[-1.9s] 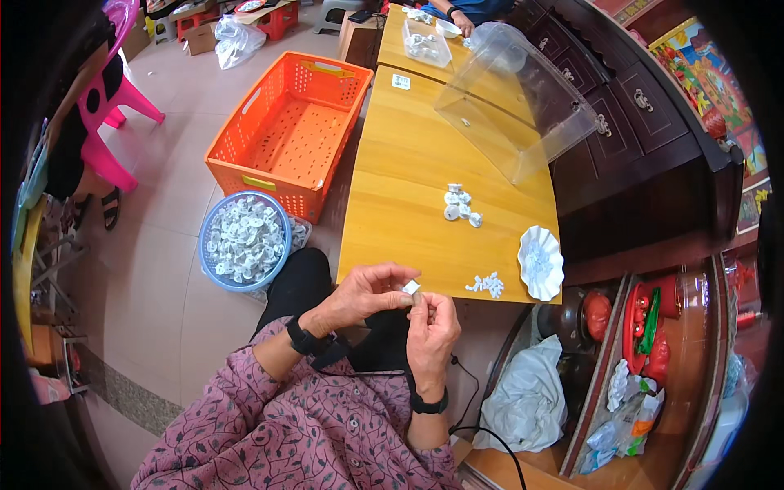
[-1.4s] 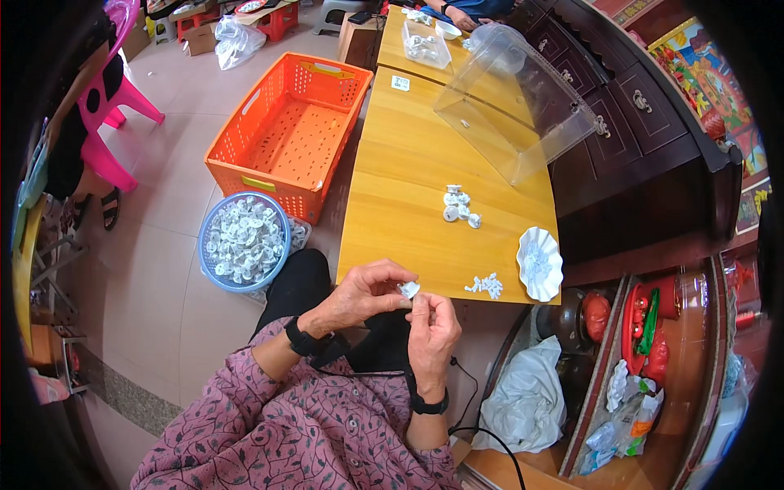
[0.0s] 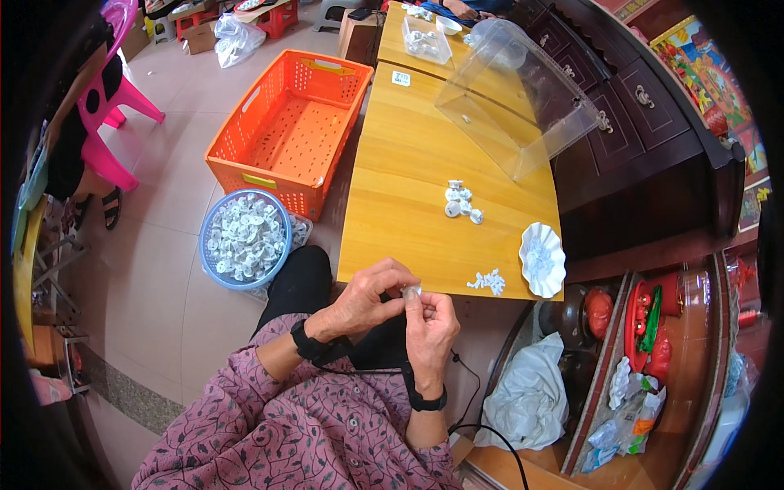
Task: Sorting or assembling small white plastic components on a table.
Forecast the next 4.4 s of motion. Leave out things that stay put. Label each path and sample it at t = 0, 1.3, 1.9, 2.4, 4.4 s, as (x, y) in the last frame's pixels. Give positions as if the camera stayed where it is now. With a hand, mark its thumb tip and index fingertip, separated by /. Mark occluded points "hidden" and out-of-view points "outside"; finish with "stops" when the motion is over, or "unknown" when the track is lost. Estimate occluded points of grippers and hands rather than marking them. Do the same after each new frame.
left hand: (408, 301)/(415, 283) (411, 307)/(418, 287) (405, 304)/(409, 288) (254, 226)/(249, 223) (425, 256)/(435, 239)
right hand: (412, 293)/(419, 298) (422, 298)/(421, 302) (417, 299)/(413, 301) (416, 301)/(417, 303) (489, 294)/(499, 276)

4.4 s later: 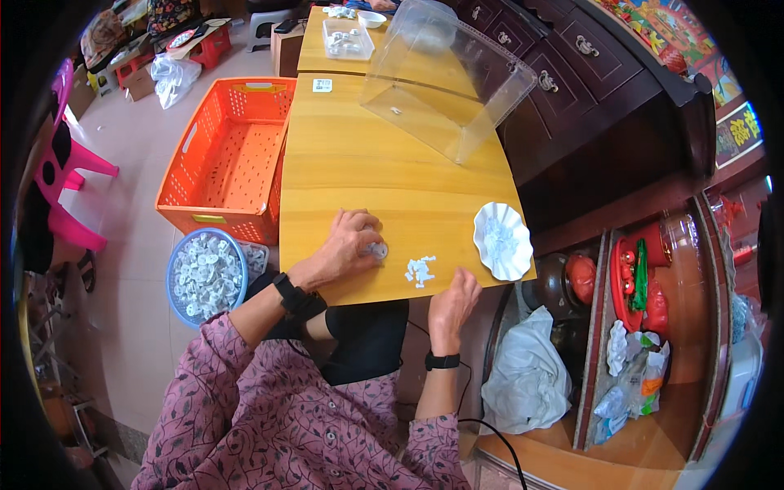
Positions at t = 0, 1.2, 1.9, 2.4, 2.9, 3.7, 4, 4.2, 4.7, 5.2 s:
white round plastic component: (329, 245) (329, 245) (329, 245) (329, 245) (329, 245) (329, 245) (329, 245) (329, 245) (319, 263) (310, 281)
left hand: (374, 263)/(381, 244) (355, 295)/(354, 283) (355, 293)/(353, 284) (355, 294)/(354, 286) (356, 295)/(355, 286) (387, 305)/(396, 290) (381, 304)/(390, 293) (379, 304)/(385, 293) (351, 257)/(347, 245) (346, 269)/(338, 269)
right hand: (452, 288)/(459, 268) (424, 291)/(422, 276) (427, 300)/(426, 287) (416, 298)/(414, 281) (420, 302)/(419, 288) (414, 300)/(412, 285) (408, 301)/(407, 284) (409, 304)/(408, 290) (401, 297)/(402, 292) (394, 293)/(394, 285)

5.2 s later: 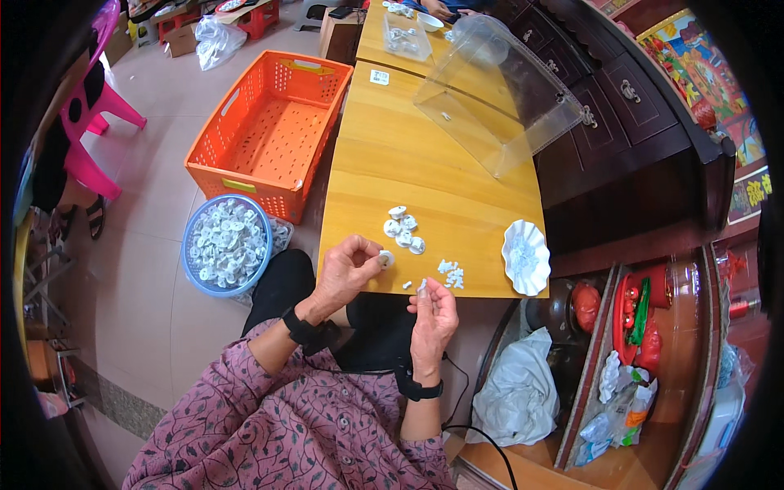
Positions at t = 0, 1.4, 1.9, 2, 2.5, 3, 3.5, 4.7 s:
white round plastic component: (385, 260) (387, 285) (377, 287) (377, 285) (375, 284) (371, 285) (370, 284) hidden
left hand: (383, 258)/(374, 256) (379, 292)/(389, 276) (372, 293)/(381, 281) (372, 290)/(380, 278) (371, 290)/(378, 277) (371, 294)/(377, 280) (365, 292)/(372, 278) (258, 245)/(248, 240)
right hand: (425, 288)/(426, 280) (394, 291)/(405, 283) (390, 288)/(401, 284) (393, 289)/(400, 287) (384, 289)/(391, 292) (381, 290)/(389, 293) (377, 290)/(380, 293) (389, 318)/(389, 319)

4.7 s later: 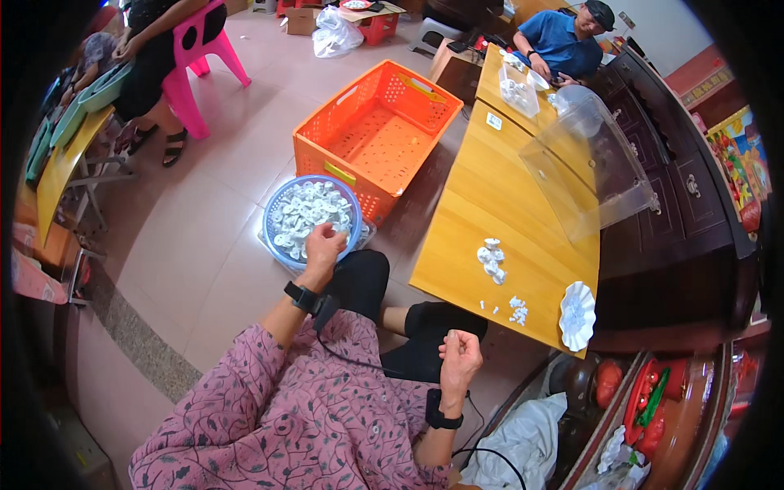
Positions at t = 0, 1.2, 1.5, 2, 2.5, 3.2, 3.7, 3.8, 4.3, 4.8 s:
white round plastic component: (499, 277) hidden hidden (486, 288) hidden hidden hidden (446, 326) stops
small white plastic pin: (495, 310) hidden hidden hidden hidden hidden (447, 332) (448, 330) (458, 333) hidden
left hand: (345, 232)/(334, 224) (495, 280)/(499, 274) (494, 284)/(495, 281) (480, 283)/(482, 281) (461, 322)/(467, 324) (448, 337)/(447, 338) (447, 321)/(448, 329) (446, 318)/(449, 326) (442, 316)/(456, 320) (438, 321)/(456, 316)
right hand: (453, 332)/(451, 334) (490, 325)/(494, 308) (489, 321)/(492, 313) (497, 323)/(492, 320) (461, 333)/(463, 330) (448, 344)/(479, 327) (450, 339)/(455, 335) (448, 338)/(452, 334) (456, 339)/(457, 341) (450, 342)/(455, 344)

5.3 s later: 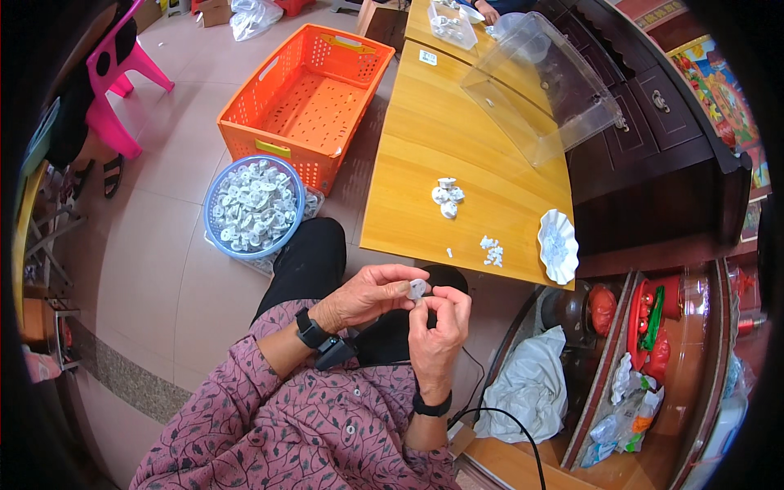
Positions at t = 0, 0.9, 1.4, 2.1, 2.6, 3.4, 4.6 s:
left hand: (404, 283)/(424, 275) (404, 281)/(424, 279) (409, 288)/(425, 283) (404, 281)/(419, 278) (404, 283)/(416, 278) (400, 276)/(415, 272) (369, 207)/(369, 196)

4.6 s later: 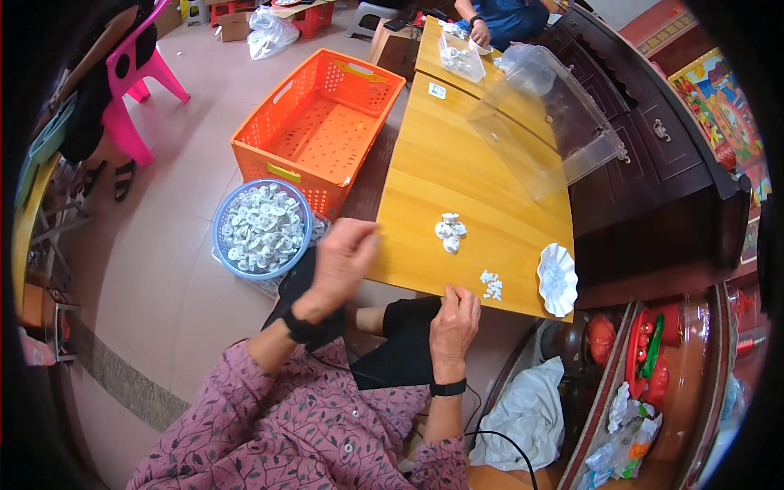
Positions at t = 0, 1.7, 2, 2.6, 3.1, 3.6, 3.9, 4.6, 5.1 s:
white round plastic component: (451, 245) (429, 308) (428, 308) (427, 312) (425, 311) (419, 311) stops
left hand: (375, 238)/(375, 228) (416, 297)/(433, 294) (417, 302)/(431, 294) (415, 310)/(429, 300) (414, 313)/(427, 300) stops
right hand: (448, 298)/(451, 285) (434, 321)/(436, 318) (433, 324)/(437, 322) (431, 321)/(433, 323) (427, 320)/(431, 323) (423, 319)/(426, 320) stops

